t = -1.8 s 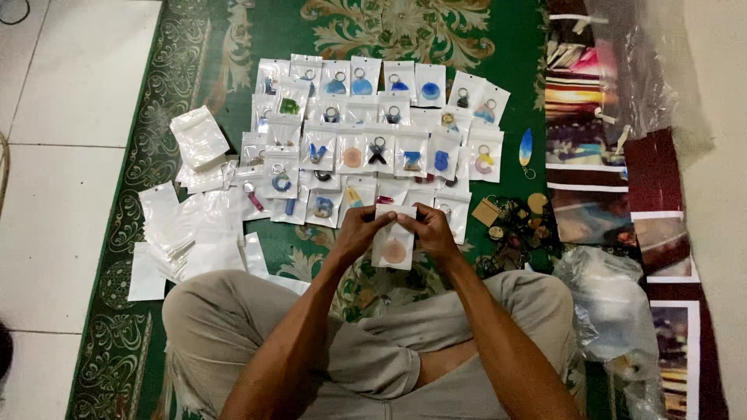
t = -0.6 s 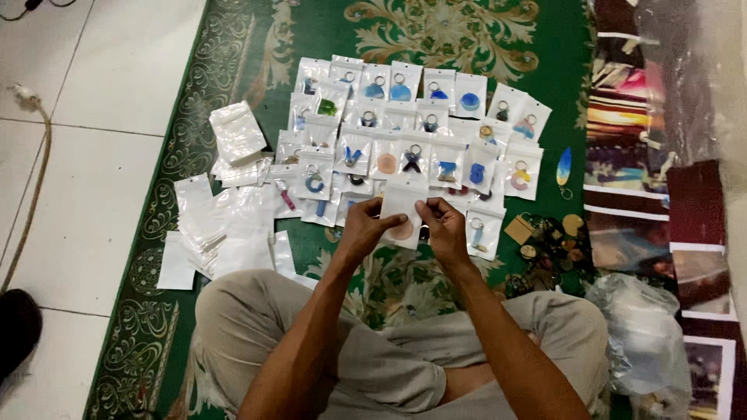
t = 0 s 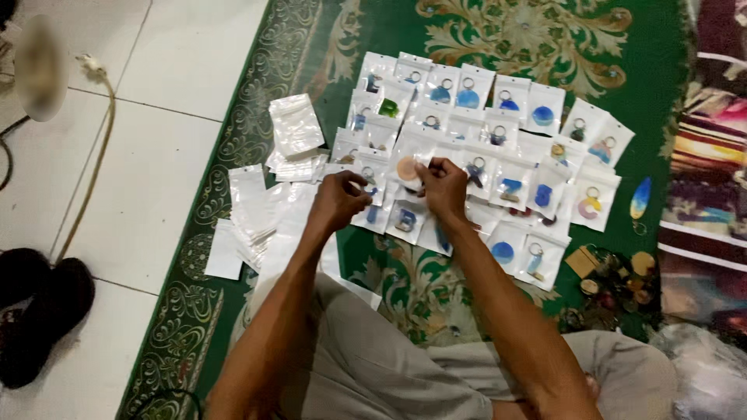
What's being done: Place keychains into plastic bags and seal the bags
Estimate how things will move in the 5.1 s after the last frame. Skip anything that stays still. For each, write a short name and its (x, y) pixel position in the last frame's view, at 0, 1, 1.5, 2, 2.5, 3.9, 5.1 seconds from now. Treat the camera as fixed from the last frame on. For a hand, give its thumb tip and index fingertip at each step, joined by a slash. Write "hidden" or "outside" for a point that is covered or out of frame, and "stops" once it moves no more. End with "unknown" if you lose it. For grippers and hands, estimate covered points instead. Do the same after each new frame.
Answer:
white bag with round peach keychain: (413, 157) (395, 155) stops
white zip plastic bag: (296, 124) (293, 127) (369, 149) (485, 291) (501, 260) (484, 257) (478, 255)
left hand: (368, 202)/(366, 186) (305, 161)/(288, 150) (373, 156)/(358, 151) (485, 289)/(463, 287) (490, 273)/(463, 263) (501, 270)/(489, 279) (499, 269)/(497, 266)
right hand: (417, 165)/(423, 168) (314, 144)/(319, 149) (385, 181)/(382, 185) (516, 281)/(510, 266) (525, 276)/(529, 280) (516, 269)/(515, 285) (483, 292)/(471, 284)

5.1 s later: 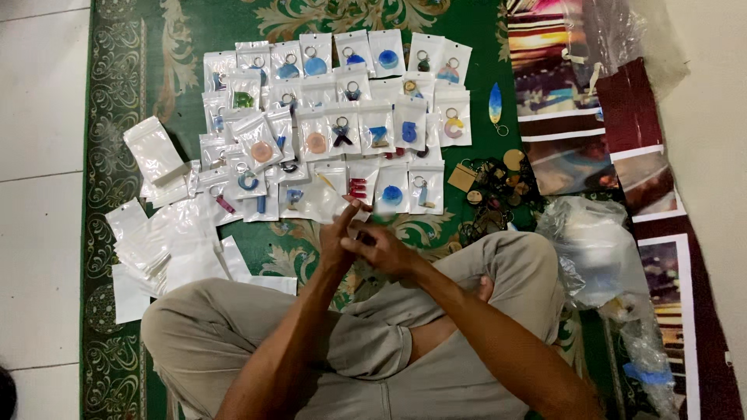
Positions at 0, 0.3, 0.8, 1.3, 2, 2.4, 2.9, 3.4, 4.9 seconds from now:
white zip plastic bag: (333, 204) (332, 205) (315, 198) (329, 195) (333, 200) (334, 200) (334, 201) (337, 207) (338, 208)
square pink-orange keychain: (462, 177) (462, 177) (462, 177) (441, 181) (403, 189) (369, 207) (368, 209) (373, 221) (377, 213)
left hand: (364, 210)/(365, 209) (360, 200)/(359, 208) (356, 219)/(354, 196) (360, 196)/(347, 191) (361, 203)/(353, 200) (363, 202)/(349, 197) (357, 213)/(357, 200) (357, 222)/(356, 212) (366, 225)/(366, 203)
right hand: (338, 235)/(335, 233) (336, 259)/(349, 235) (426, 199)/(416, 189) (464, 175)/(473, 169) (412, 176)/(407, 194) (370, 201)/(366, 206) (375, 199)/(372, 217) (369, 196)/(373, 228) (379, 207)/(373, 195)

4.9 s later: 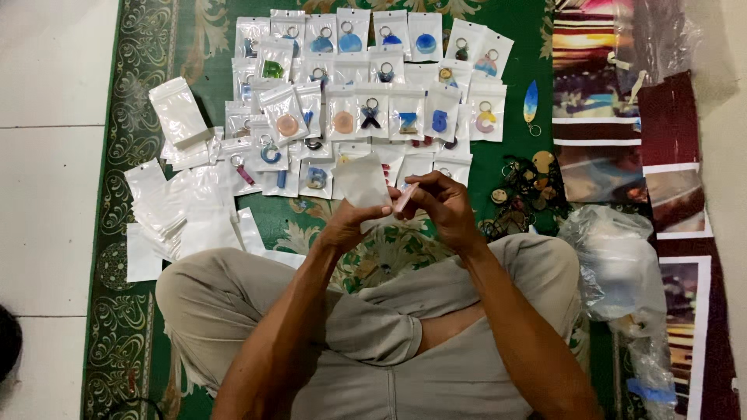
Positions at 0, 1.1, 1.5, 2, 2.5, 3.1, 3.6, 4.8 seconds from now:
white zip plastic bag: (365, 189) (351, 180) (359, 181) (363, 180) (364, 180) (366, 184) (358, 178) (350, 177)
square pink-orange keychain: (405, 198) (385, 199) (386, 189) (390, 192) (391, 191) (393, 185) (394, 183) (392, 189)
left hand: (392, 210)/(394, 187) (386, 197)/(379, 172) (388, 187)/(378, 170) (391, 193)/(384, 175) (392, 204)/(387, 173) (401, 209)/(392, 167) (395, 195)/(380, 160) (380, 205)/(375, 171)
right hand: (410, 192)/(404, 180) (381, 219)/(382, 191) (385, 210)/(384, 188) (388, 205)/(390, 172) (386, 209)/(390, 171) (394, 198)/(398, 168) (407, 190)/(407, 172) (408, 189)/(407, 182)

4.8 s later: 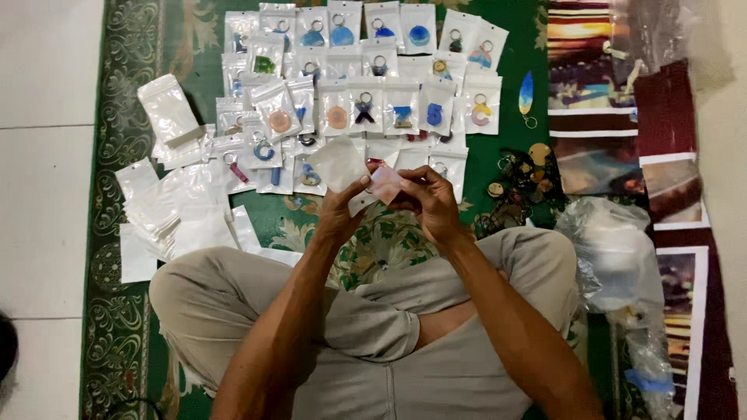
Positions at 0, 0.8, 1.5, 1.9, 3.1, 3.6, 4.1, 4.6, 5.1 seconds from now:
white zip plastic bag: (344, 171) (342, 169) (351, 171) (357, 174) (356, 173) (336, 176) (327, 173) (347, 173) (348, 174)
square pink-orange keychain: (386, 183) (385, 186) (390, 183) (393, 193) (391, 198) (379, 184) (358, 197) (368, 199) (370, 190)
left hand: (375, 200)/(369, 165) (371, 174)/(366, 163) (388, 187)/(367, 166) (393, 197)/(380, 178) (399, 184)/(370, 179) (351, 163)/(361, 162) (345, 166)/(355, 159) (368, 171)/(369, 159) (368, 171)/(380, 162)
right hand: (403, 183)/(401, 176) (395, 183)/(396, 186) (404, 173)/(408, 187) (396, 189)/(397, 179) (392, 183)/(394, 192) (387, 186)/(387, 188) (367, 203)/(371, 202) (374, 198)/(380, 202) (383, 190)/(386, 186)

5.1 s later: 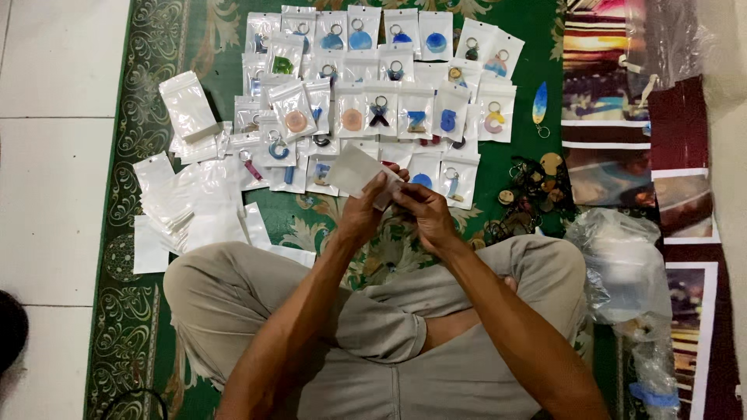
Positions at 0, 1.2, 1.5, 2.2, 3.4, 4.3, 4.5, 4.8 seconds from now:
white zip plastic bag: (363, 176) (371, 183) (374, 182) (367, 183) (384, 185) (387, 179) (392, 179) (395, 188)
square pink-orange keychain: (383, 192) (372, 184) (373, 182) (360, 180) (375, 179) (379, 175) (383, 177) (388, 191)
left hand: (383, 174)/(395, 165) (388, 180)/(410, 172) (395, 176)/(407, 187) (374, 174)/(398, 172) (394, 193)/(396, 198) (388, 178)/(379, 194) (389, 186)/(383, 187) (399, 199)/(389, 194)
right hand: (396, 194)/(399, 190) (392, 186)/(390, 197) (394, 189)/(391, 194) (386, 204)/(389, 193) (394, 193)/(396, 203) (402, 189)/(406, 192) (408, 186)/(419, 196) (417, 174)/(419, 182)

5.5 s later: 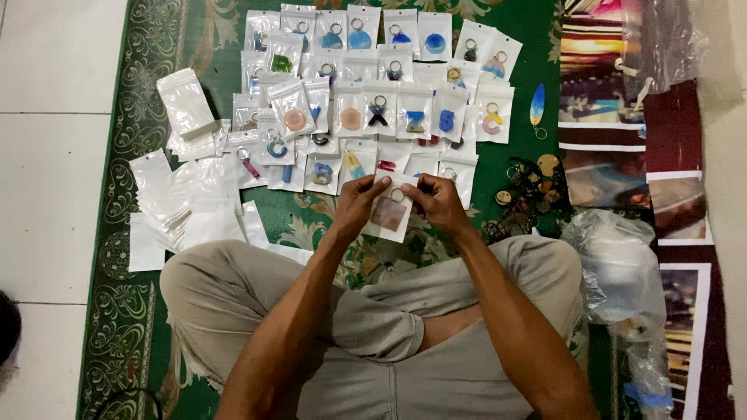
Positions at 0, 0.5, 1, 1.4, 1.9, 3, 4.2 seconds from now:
white zip plastic bag: (390, 208) (392, 209) (390, 193) (390, 181) (346, 146) (332, 142) (332, 142)
square pink-orange keychain: (389, 215) (393, 218) (391, 202) (388, 189) (345, 155) (334, 150) (334, 150)
white zip plastic bag: (186, 100) (186, 100) (186, 100) (186, 100) (186, 100) (181, 99) (391, 231)
left hand: (389, 182)/(392, 182) (400, 186)/(397, 186) (372, 171)/(376, 196) (380, 180)/(379, 189) (307, 164)/(304, 166) (195, 129)/(189, 128) (401, 222)/(394, 221)
right hand: (404, 185)/(410, 198) (401, 182)/(412, 199) (410, 176)/(408, 188) (396, 182)/(398, 194) (357, 152)/(357, 156) (204, 114)/(211, 119) (415, 198)/(406, 182)

